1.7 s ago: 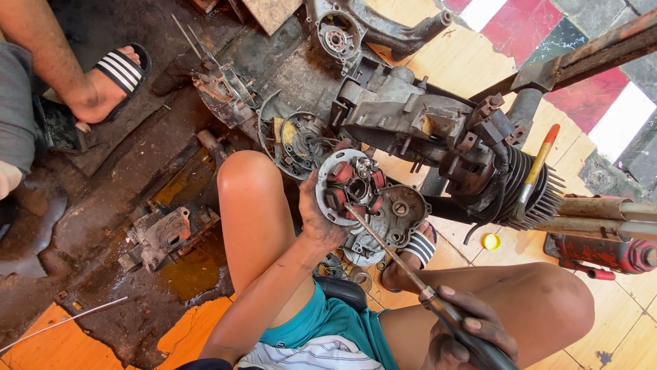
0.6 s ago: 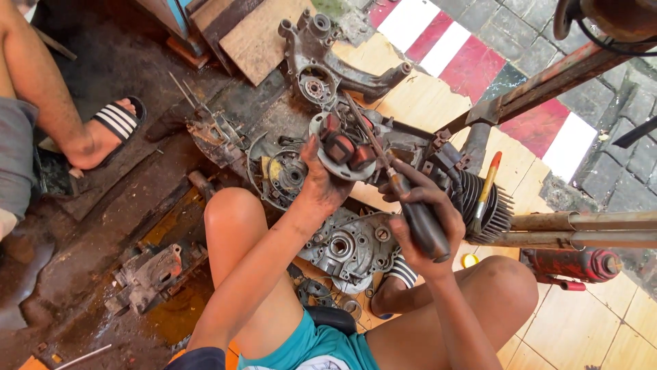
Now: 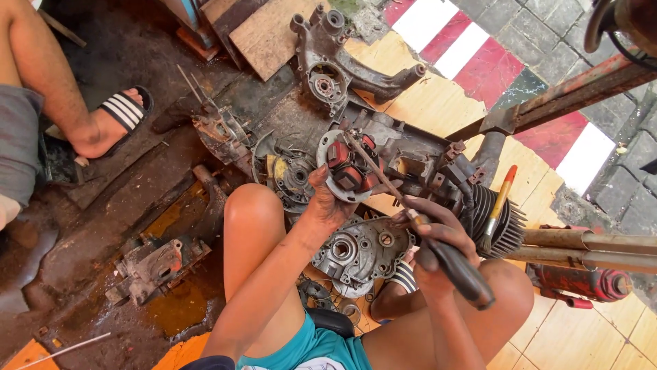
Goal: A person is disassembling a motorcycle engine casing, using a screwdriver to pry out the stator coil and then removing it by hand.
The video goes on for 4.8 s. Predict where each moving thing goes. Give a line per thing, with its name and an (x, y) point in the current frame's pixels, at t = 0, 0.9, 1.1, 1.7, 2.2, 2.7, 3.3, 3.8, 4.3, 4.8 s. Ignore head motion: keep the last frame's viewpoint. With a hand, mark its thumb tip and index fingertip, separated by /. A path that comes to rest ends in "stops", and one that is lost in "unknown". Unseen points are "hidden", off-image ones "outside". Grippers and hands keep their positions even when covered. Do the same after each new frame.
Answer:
round stator plate with red coils and cable: (351, 165) (337, 165) (336, 169) (334, 164) (334, 161) (361, 176) (371, 182) (383, 186) (376, 191) (353, 172)
long screwdriver with black handle: (417, 221) (448, 248) (450, 255) (444, 251) (422, 242) (398, 209) (399, 204) (435, 226) (440, 229) (427, 223)
left hand: (318, 157)/(356, 138) (300, 167)/(350, 122) (295, 166)/(346, 127) (297, 161)/(319, 154) (341, 177)/(345, 158) (389, 219)/(344, 133) (375, 189)/(370, 146) (395, 223)/(349, 144) (343, 209)/(356, 166) (316, 205)/(326, 161)
right hand: (417, 263)/(416, 230) (462, 284)/(474, 255) (473, 290)/(476, 261) (457, 287)/(467, 261) (426, 271)/(432, 251) (374, 216)/(395, 187) (374, 192)/(384, 181) (409, 198)/(423, 191) (405, 199)/(411, 193) (394, 197)/(401, 190)

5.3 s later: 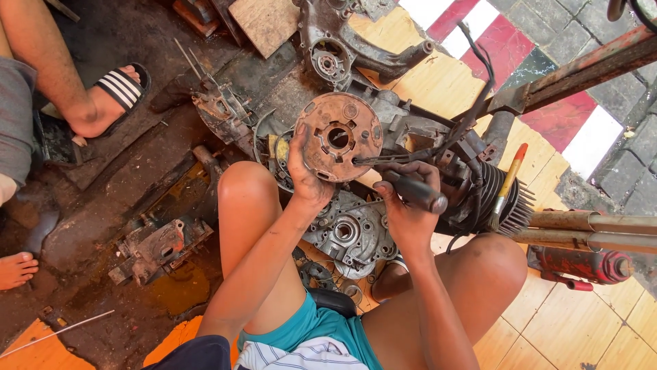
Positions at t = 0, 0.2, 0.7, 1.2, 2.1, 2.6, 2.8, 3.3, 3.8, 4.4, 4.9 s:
round stator plate with red coils and cable: (338, 137) (338, 136) (328, 125) (343, 136) (348, 153) (416, 178) (423, 183) (418, 186) (398, 175) (388, 167) (394, 163)
long screwdriver with black handle: (411, 189) (403, 171) (334, 185) hidden hidden hidden hidden hidden hidden hidden hidden
paintbrush with yellow and orange handle: (508, 183) (508, 183) (508, 183) (508, 183) (508, 183) (508, 183) (511, 164) (623, 179) (514, 191) (465, 224) (445, 222)
left hand: (297, 138)/(312, 120) (301, 130)/(316, 121) (289, 125)/(301, 113) (309, 129)/(324, 121) (311, 139)/(329, 134) (387, 160)/(410, 157) (396, 165)/(417, 162) (382, 164)/(411, 158) (360, 152)/(387, 146) (345, 146)/(378, 144) (352, 145)/(384, 145)
right hand: (378, 181)/(405, 172) (368, 178)/(391, 172) (330, 195)/(337, 179) (332, 210)/(336, 192) (358, 210)/(363, 211) (521, 170)/(538, 171) (491, 168)/(506, 179) (618, 175)/(615, 175) (479, 185)/(511, 182) (433, 212)/(435, 212) (432, 214)/(421, 214)

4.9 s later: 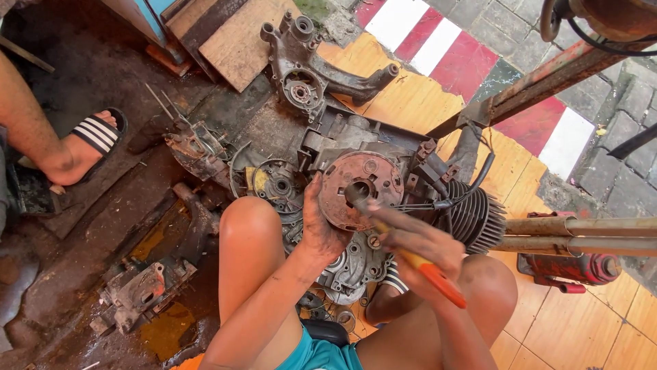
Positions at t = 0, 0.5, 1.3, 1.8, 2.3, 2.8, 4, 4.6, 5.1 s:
round stator plate with red coils and cable: (361, 190) (360, 191) (361, 194) (347, 186) (345, 184) (340, 181) (338, 180) (341, 168) (334, 179)
paintbrush with yellow and orange handle: (407, 252) (396, 257) (392, 243) (399, 244) (414, 246) (419, 230) (404, 228) (416, 237) (382, 245)
left hand: (317, 176)/(351, 172) (313, 176)/(354, 171) (322, 180)/(358, 184) (310, 168)/(351, 170) (310, 163)/(348, 163) (307, 160)/(344, 156) (296, 170)/(332, 160) (295, 160)/(332, 146) (304, 199)/(344, 160)
right hand: (393, 244)/(381, 246) (377, 245)/(368, 247) (361, 237)/(361, 242) (380, 235)/(375, 237) (386, 235)/(386, 234) (401, 218)/(398, 221) (383, 224)/(381, 230) (394, 237)/(390, 239) (366, 238)/(356, 232)

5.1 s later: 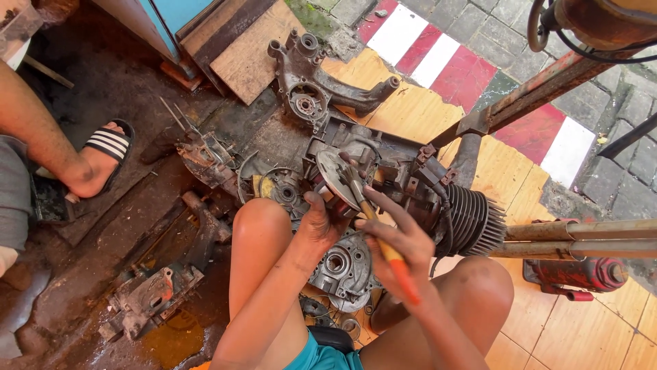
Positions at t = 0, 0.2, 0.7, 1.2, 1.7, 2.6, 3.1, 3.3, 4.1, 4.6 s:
round stator plate with red coils and cable: (338, 182) (343, 187) (374, 188) (363, 193) (356, 190) stops
paintbrush with yellow and orange handle: (383, 238) (383, 226) (431, 222) (431, 207) (414, 238) (384, 245) (385, 241) (402, 234) (404, 231) (411, 235)
left hand: (309, 200)/(347, 164) (315, 211)/(345, 172) (352, 179)/(356, 162) (349, 184)/(353, 173) (339, 170)/(344, 161) (322, 160)/(336, 145) (323, 169)/(329, 157) (329, 172)/(335, 159) (327, 167)/(333, 157) (328, 164)/(332, 150)
right hand: (368, 233)/(358, 227) (353, 226)/(366, 217) (380, 210)/(411, 208) (389, 204)/(409, 195) (401, 241)/(393, 218) (362, 244)/(357, 236) (370, 238)/(364, 232) (384, 231)/(375, 227) (384, 229)/(375, 225) (390, 223)/(385, 221)

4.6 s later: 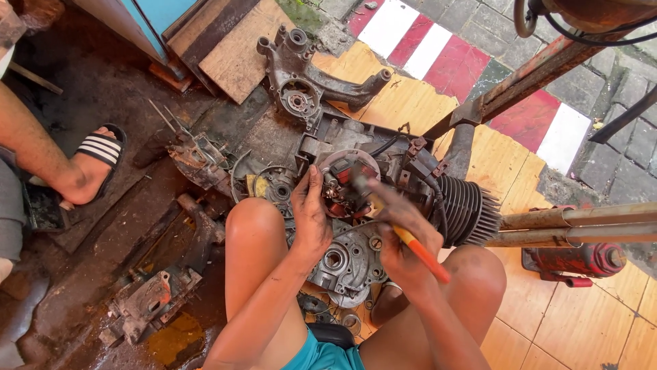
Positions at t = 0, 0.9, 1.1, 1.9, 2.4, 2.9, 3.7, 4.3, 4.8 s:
paintbrush with yellow and orange handle: (401, 231) (392, 226) (389, 229) (389, 235) (386, 233) (387, 226) (385, 221) (383, 227) (390, 219)
left hand: (318, 162)/(322, 148) (313, 167)/(325, 163) (313, 166)/(325, 160) (312, 165)/(326, 164) (311, 164)/(319, 158) (316, 156)/(327, 150) (309, 157)/(319, 151) (306, 159)/(320, 162) (309, 157)/(323, 155)
right hand: (380, 220)/(375, 218) (371, 221)/(363, 215) (371, 223)/(363, 220) (372, 222)/(366, 218) (372, 221)/(365, 220) (375, 219)/(366, 213) (373, 215)/(367, 212) (365, 221)/(360, 220) (378, 210)/(369, 208)

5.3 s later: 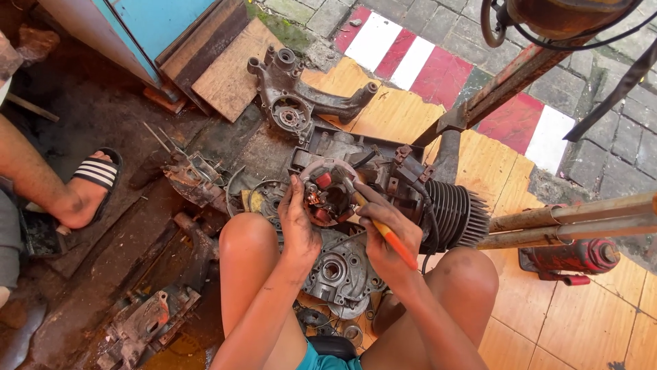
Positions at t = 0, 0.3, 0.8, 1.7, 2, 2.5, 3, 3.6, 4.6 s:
round stator plate with red coils and cable: (328, 192) (330, 191) (330, 191) (324, 182) (320, 183) (320, 183) (319, 181) (311, 173) (308, 171)
paintbrush with yellow and orange handle: (379, 224) (377, 227) (369, 233) (339, 254) (347, 241) (351, 237) (350, 239) (349, 243) (351, 255)
left hand: (296, 171)/(307, 169) (296, 167)/(309, 165) (294, 174)/(304, 171) (283, 178)/(295, 177) (277, 168)/(302, 171) (276, 178)/(303, 181) (273, 173)/(303, 176) (258, 172)/(293, 162) (282, 178)/(300, 169)
right hand: (363, 214)/(355, 215) (358, 216)/(350, 217) (352, 225)/(346, 227) (321, 245)/(317, 244) (332, 240)/(329, 238) (335, 238)/(331, 235) (338, 240)/(332, 236) (328, 240)/(327, 234) (328, 247)/(325, 241)

